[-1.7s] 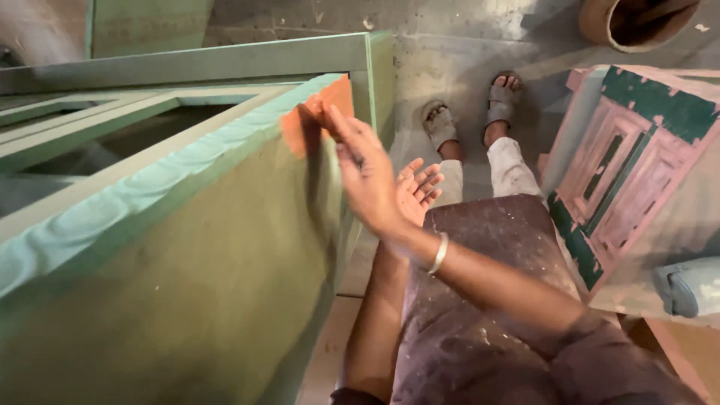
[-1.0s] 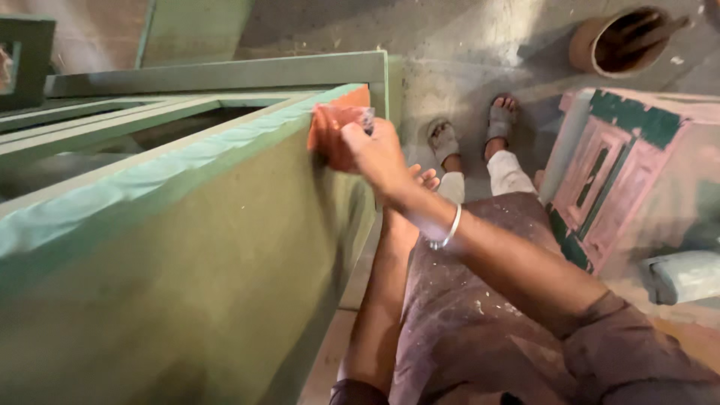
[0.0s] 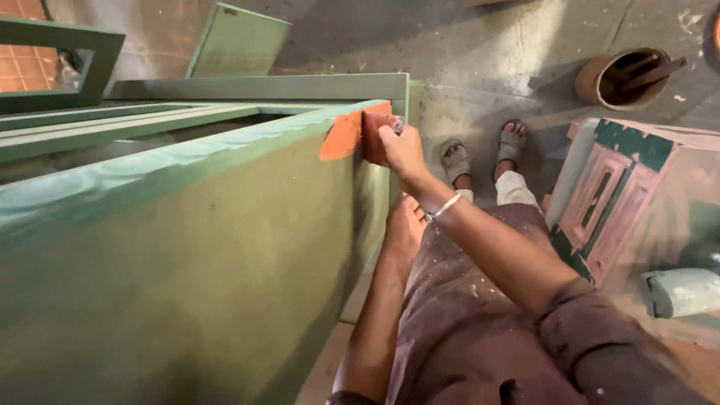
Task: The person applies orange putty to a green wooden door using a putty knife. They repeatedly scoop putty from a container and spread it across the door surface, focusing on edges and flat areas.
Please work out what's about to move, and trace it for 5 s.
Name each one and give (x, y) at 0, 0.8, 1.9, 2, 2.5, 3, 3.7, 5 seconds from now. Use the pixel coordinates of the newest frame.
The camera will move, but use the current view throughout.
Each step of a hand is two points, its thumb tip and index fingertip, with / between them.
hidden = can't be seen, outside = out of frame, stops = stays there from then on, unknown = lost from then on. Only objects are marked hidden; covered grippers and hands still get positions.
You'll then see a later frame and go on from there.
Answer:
putty knife with wide flat blade: (380, 135) (310, 212) (293, 191) (302, 196) (312, 136) (535, 3) outside outside
left hand: (407, 193)/(420, 189) (388, 188)/(408, 175) (370, 204)/(393, 184) (363, 211)/(387, 186) (383, 198)/(403, 171) (449, 93)/(462, 86) (491, 44)/(470, 19) (477, 98)/(467, 88)
right hand: (382, 132)/(373, 132) (336, 230)/(314, 190) (310, 217)/(280, 173) (333, 221)/(288, 191) (322, 140)/(298, 135) (538, 4)/outside outside outside

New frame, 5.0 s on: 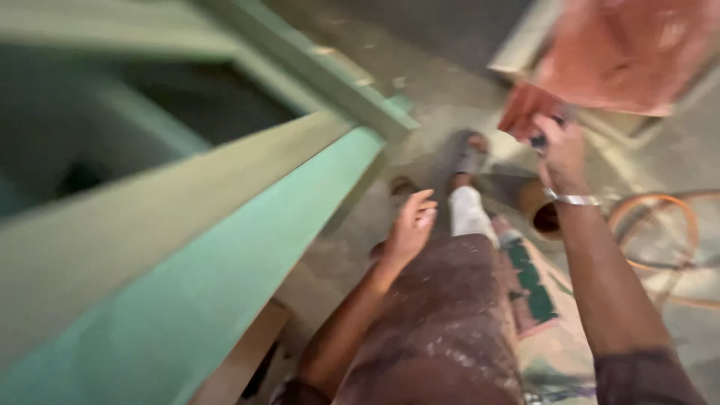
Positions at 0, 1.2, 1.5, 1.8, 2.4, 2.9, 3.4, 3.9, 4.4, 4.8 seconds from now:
putty knife with wide flat blade: (532, 115) (332, 289) outside outside outside hidden hidden hidden hidden hidden
left hand: (427, 214)/(424, 195) (324, 287)/(338, 276) (324, 287)/(342, 276) (325, 278)/(343, 257) (323, 313)/(344, 302) (324, 323)/(344, 301) (333, 328)/(355, 310) (335, 327)/(356, 308) (339, 322)/(359, 305) (343, 331)/(366, 312)
right hand: (531, 117)/(530, 112) (350, 291)/(326, 263) outside/(319, 351) outside outside unknown

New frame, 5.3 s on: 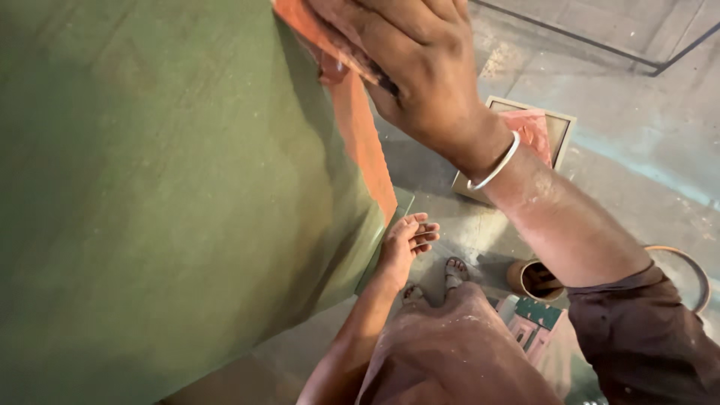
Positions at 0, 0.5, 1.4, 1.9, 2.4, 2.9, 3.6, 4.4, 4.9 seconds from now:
putty knife with wide flat blade: (332, 39) (386, 170) (540, 177) (525, 172) (514, 146) (513, 155) (512, 207) (394, 179) (392, 199)
left hand: (411, 223)/(424, 218) (387, 252)/(399, 250) (460, 222)/(466, 222) (490, 185)/(489, 162) (488, 202)/(488, 182) (474, 193)/(471, 187) (457, 236)/(459, 229) (386, 263)/(404, 253) (382, 296)/(404, 278)
right hand: (362, 56)/(346, 14) (385, 185)/(378, 170) (541, 180)/(535, 170) (522, 180)/(523, 169) (510, 155)/(514, 148) (508, 166)/(509, 158) (519, 208)/(518, 203) (393, 222)/(397, 185) (393, 220)/(385, 187)

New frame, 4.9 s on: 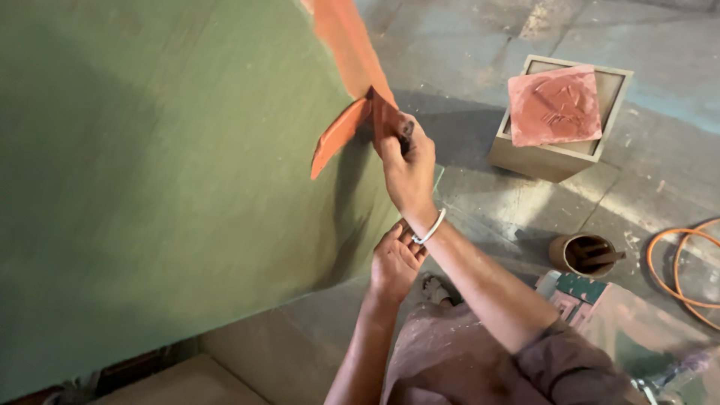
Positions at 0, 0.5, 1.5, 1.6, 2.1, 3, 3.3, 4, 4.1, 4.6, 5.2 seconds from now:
putty knife with wide flat blade: (388, 124) (359, 149) (261, 237) (226, 291) (232, 256) (267, 238) (198, 374) (382, 201) (378, 203) (416, 185) (394, 224)
left hand: (394, 227)/(414, 214) (377, 236)/(397, 221) (318, 290)/(346, 284) (313, 295)/(341, 289) (312, 302)/(339, 296) (319, 303)/(344, 299) (327, 304)/(352, 297) (366, 287)/(382, 285) (376, 282)/(391, 280) (402, 273)/(414, 275) (408, 260)/(423, 260)
right hand: (390, 142)/(382, 114) (366, 188)/(349, 147) (281, 271)/(249, 239) (253, 308)/(216, 282) (252, 287)/(226, 256) (275, 260)/(254, 224) (222, 370)/(198, 348) (378, 224)/(381, 195) (379, 234)/(381, 201) (418, 193)/(413, 190) (399, 241)/(397, 210)

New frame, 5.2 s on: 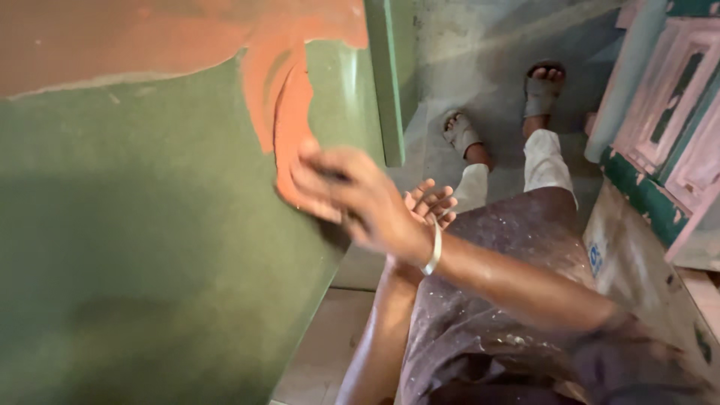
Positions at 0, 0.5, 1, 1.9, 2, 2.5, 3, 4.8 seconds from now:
putty knife with wide flat blade: (315, 189) (294, 148) (322, 234) (332, 244) (329, 292) (314, 319) (267, 97) hidden
left hand: (403, 193)/(430, 180) (396, 201)/(422, 189) (405, 193)/(429, 184) (408, 199)/(431, 190) (407, 199)/(430, 190) (403, 199)/(424, 187) (401, 202)/(421, 191) (563, 4)/outside
right hand: (345, 205)/(302, 169) (328, 178)/(289, 155) (341, 247)/(312, 216) (349, 271)/(331, 236) (346, 302)/(321, 277) (344, 322)/(313, 304) (329, 156)/(285, 142) unknown

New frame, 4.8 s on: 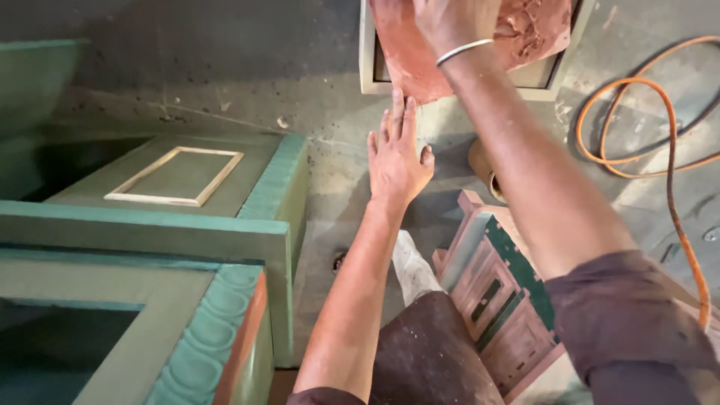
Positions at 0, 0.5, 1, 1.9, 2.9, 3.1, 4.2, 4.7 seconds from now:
putty knife with wide flat blade: hidden hidden hidden (261, 225) (255, 277) (271, 258) (233, 275) (279, 292)
left hand: (425, 153)/(408, 99) (419, 146)/(402, 99) (396, 235)/(398, 219) (349, 275)/(354, 254) (355, 271)/(355, 254) (356, 276)/(356, 257) (341, 288)/(337, 268) (351, 286)/(346, 267)

